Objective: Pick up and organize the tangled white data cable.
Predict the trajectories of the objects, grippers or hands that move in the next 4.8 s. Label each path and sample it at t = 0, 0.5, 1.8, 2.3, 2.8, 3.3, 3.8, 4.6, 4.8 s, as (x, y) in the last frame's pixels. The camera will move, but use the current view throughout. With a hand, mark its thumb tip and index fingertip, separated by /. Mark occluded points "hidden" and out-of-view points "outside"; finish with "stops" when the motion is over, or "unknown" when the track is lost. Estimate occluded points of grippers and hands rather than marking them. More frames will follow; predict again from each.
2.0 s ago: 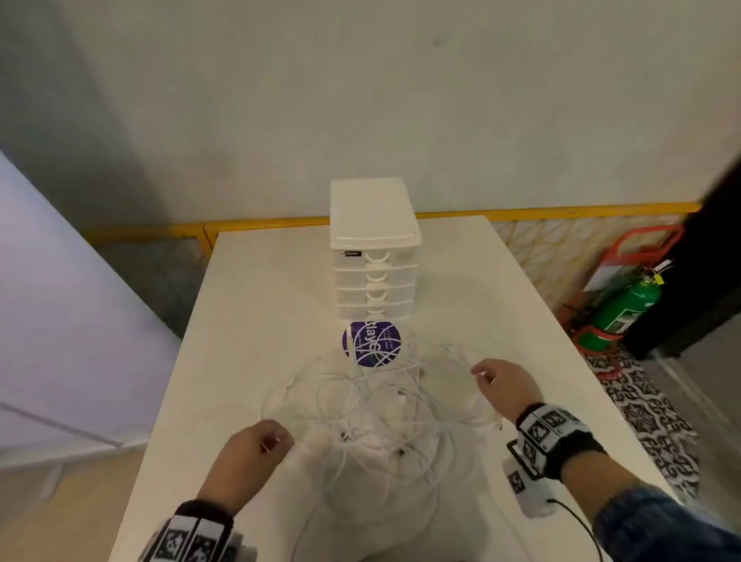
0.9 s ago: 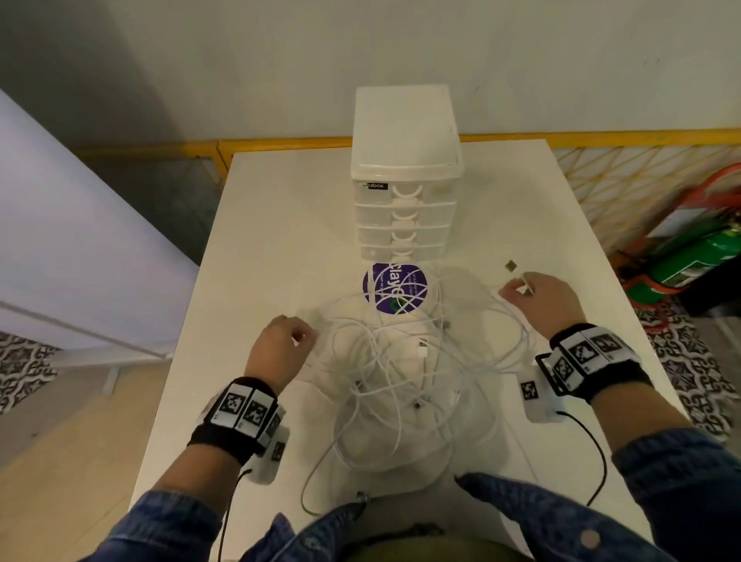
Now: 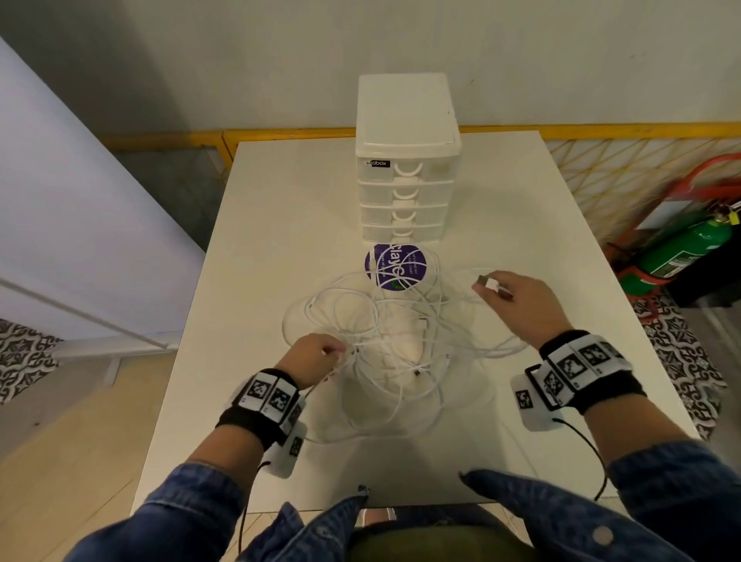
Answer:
tangled white data cable: (391, 342) (397, 336) (408, 315) (408, 328) (420, 334) (419, 337) (421, 331) (428, 321) (426, 325)
left hand: (338, 351)/(345, 358) (325, 332)/(321, 336) (415, 330)/(405, 325) (363, 249)/(371, 256) (409, 297)/(408, 288) (416, 306)/(403, 302) (413, 309)/(397, 306) (416, 225)/(428, 244) (405, 208)/(419, 213)
right hand: (475, 285)/(479, 287) (508, 286)/(503, 285) (444, 279)/(426, 265) (442, 294)/(425, 272) (440, 277)/(427, 273) (458, 270)/(440, 266) (465, 257)/(465, 256) (438, 283)/(421, 266) (441, 283)/(437, 257)

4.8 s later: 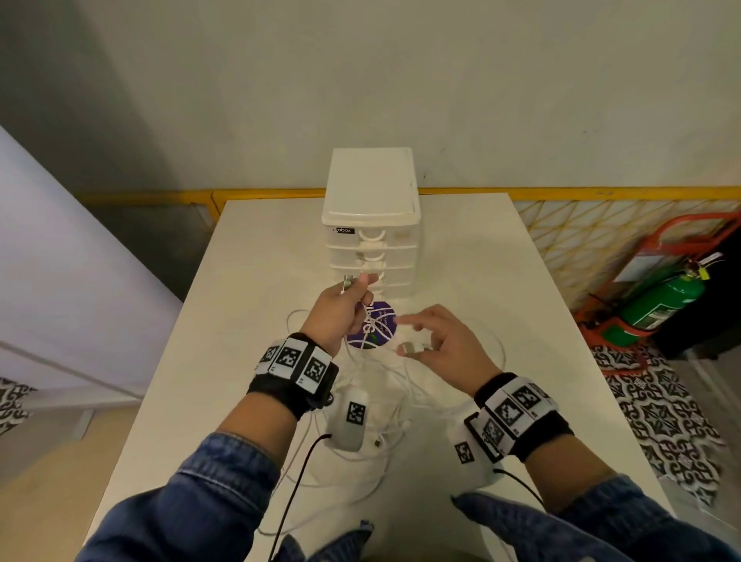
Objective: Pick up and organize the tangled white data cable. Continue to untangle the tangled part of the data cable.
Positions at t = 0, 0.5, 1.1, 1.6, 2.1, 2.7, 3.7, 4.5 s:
tangled white data cable: (382, 392) (366, 393) (346, 432) (365, 430) (396, 407) (415, 395) (410, 368) (411, 354)
left hand: (363, 275)/(378, 279) (384, 301)/(393, 318) (360, 283)/(386, 299) (343, 233)/(367, 272) (339, 268)/(297, 247) (407, 261)/(394, 304) (391, 233)/(392, 273) (367, 220)/(390, 262)
right hand: (397, 349)/(392, 323) (389, 269)/(372, 280) (356, 311)/(348, 328) (357, 326)/(339, 354) (401, 316)/(396, 338) (409, 307)/(415, 317) (426, 300)/(432, 259) (393, 321)/(399, 327)

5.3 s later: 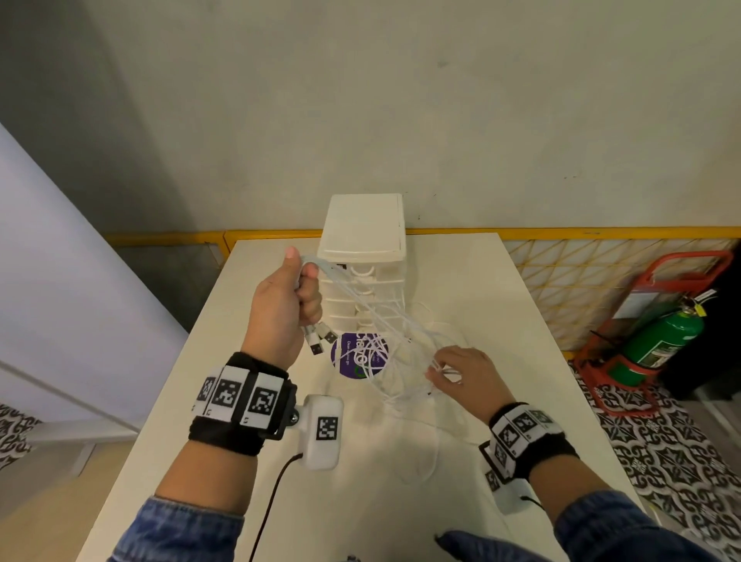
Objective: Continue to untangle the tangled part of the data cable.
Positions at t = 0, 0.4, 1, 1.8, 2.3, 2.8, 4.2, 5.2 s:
tangled white data cable: (396, 353) (409, 348) (413, 358) (406, 385) (388, 374) (400, 397) (387, 384) (377, 381)
left hand: (289, 248)/(314, 277) (226, 265)/(252, 286) (334, 274)/(344, 305) (367, 266)/(389, 301) (264, 227)/(300, 226) (388, 331)/(371, 375) (320, 315)/(315, 343) (334, 324)/(319, 353)
right hand: (428, 373)/(437, 377) (451, 347)/(454, 337) (437, 339)/(444, 290) (379, 345)/(380, 351) (366, 379)/(361, 365) (382, 347)/(377, 341) (490, 349)/(487, 335) (395, 329)/(392, 331)

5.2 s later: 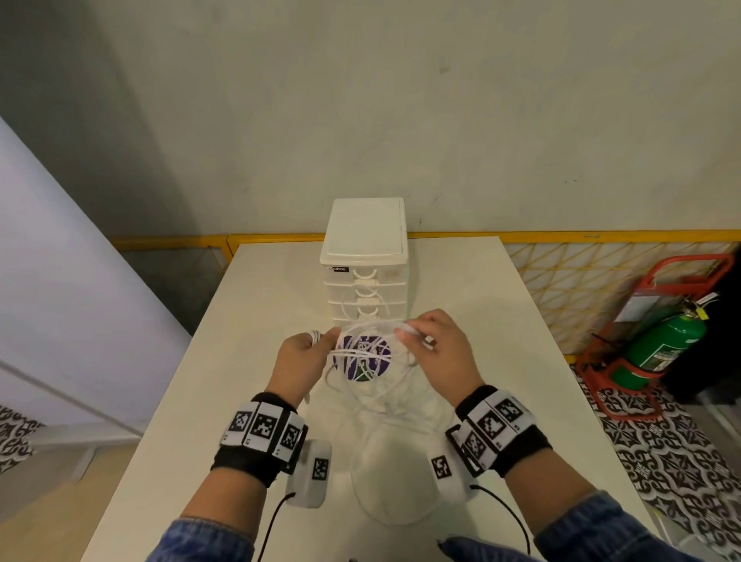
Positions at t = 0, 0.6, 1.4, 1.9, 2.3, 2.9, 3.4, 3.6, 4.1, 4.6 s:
tangled white data cable: (380, 382) (377, 379) (370, 362) (361, 394) (388, 354) (380, 367) (404, 322) (415, 327) (406, 361) (388, 365)
left hand: (337, 326)/(323, 355) (329, 322)/(329, 345) (268, 338)/(260, 360) (331, 313)/(340, 325) (248, 286)/(261, 293) (373, 271)/(375, 290) (360, 375)/(318, 382) (364, 341)/(344, 376) (291, 224)/(313, 217) (338, 293)/(332, 312)
right hand: (398, 331)/(394, 333) (448, 343)/(453, 296) (500, 314)/(488, 313) (383, 366)/(375, 339) (472, 355)/(471, 370) (350, 347)/(350, 296) (435, 298)/(426, 287) (432, 311)/(423, 304) (391, 385)/(395, 367) (401, 364)/(383, 351)

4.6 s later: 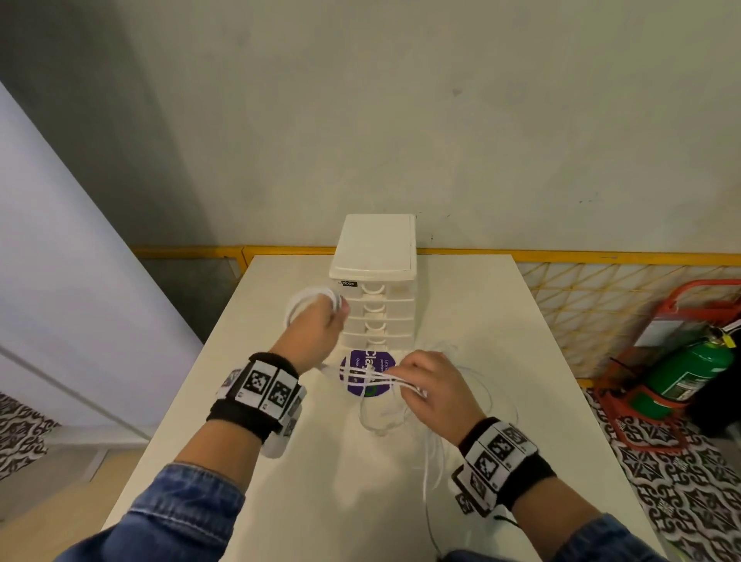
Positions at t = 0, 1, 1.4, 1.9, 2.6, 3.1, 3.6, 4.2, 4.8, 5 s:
tangled white data cable: (391, 382) (388, 374) (385, 373) (402, 361) (384, 389) (388, 389) (384, 398) (376, 374) (372, 385) (377, 388)
left hand: (344, 307)/(337, 327) (339, 369)/(322, 375) (365, 344)/(329, 362) (352, 354)/(317, 366) (362, 338)/(323, 359) (368, 357)/(321, 368) (349, 354)/(315, 369) (298, 352)/(273, 377) (311, 360)/(283, 385) (314, 362)/(287, 388)
right hand: (405, 382)/(386, 367) (435, 356)/(435, 348) (418, 344)/(416, 347) (488, 327)/(482, 331) (409, 360)/(393, 337) (414, 356)/(414, 360) (408, 388)/(390, 378) (477, 349)/(469, 345) (445, 355)/(438, 344) (450, 326)/(432, 337)

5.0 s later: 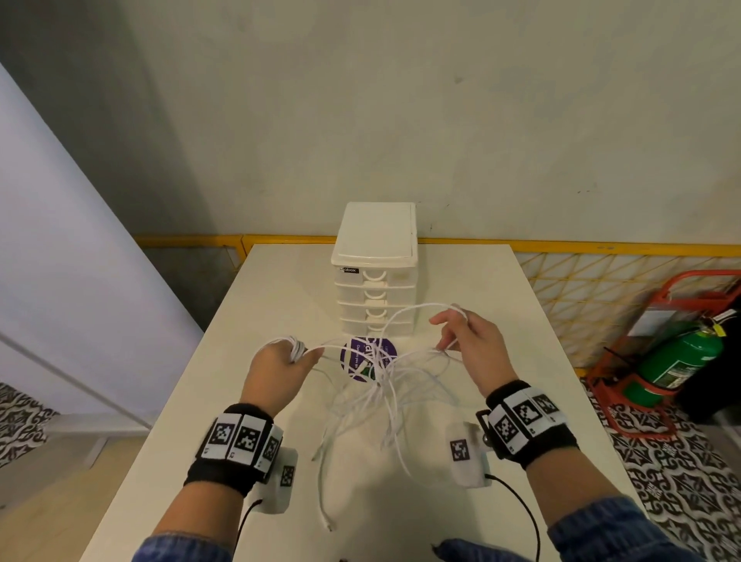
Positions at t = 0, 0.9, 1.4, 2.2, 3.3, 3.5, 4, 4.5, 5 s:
tangled white data cable: (380, 371) (382, 375) (371, 394) (378, 388) (368, 365) (372, 367) (370, 362) (378, 355) (342, 345)
left hand: (318, 346)/(291, 371) (329, 344)/(321, 365) (349, 340)/(336, 355) (392, 407)/(371, 398) (365, 358)/(349, 360) (369, 356)/(350, 356) (380, 350)/(358, 374) (378, 339)/(349, 347) (326, 324)/(322, 333)
right hand: (452, 311)/(434, 321) (460, 324)/(446, 324) (395, 385)/(403, 371) (385, 358)/(389, 350) (384, 389)/(383, 388) (364, 406)/(371, 405) (377, 377)/(387, 398) (404, 357)/(393, 365) (457, 344)/(448, 315)

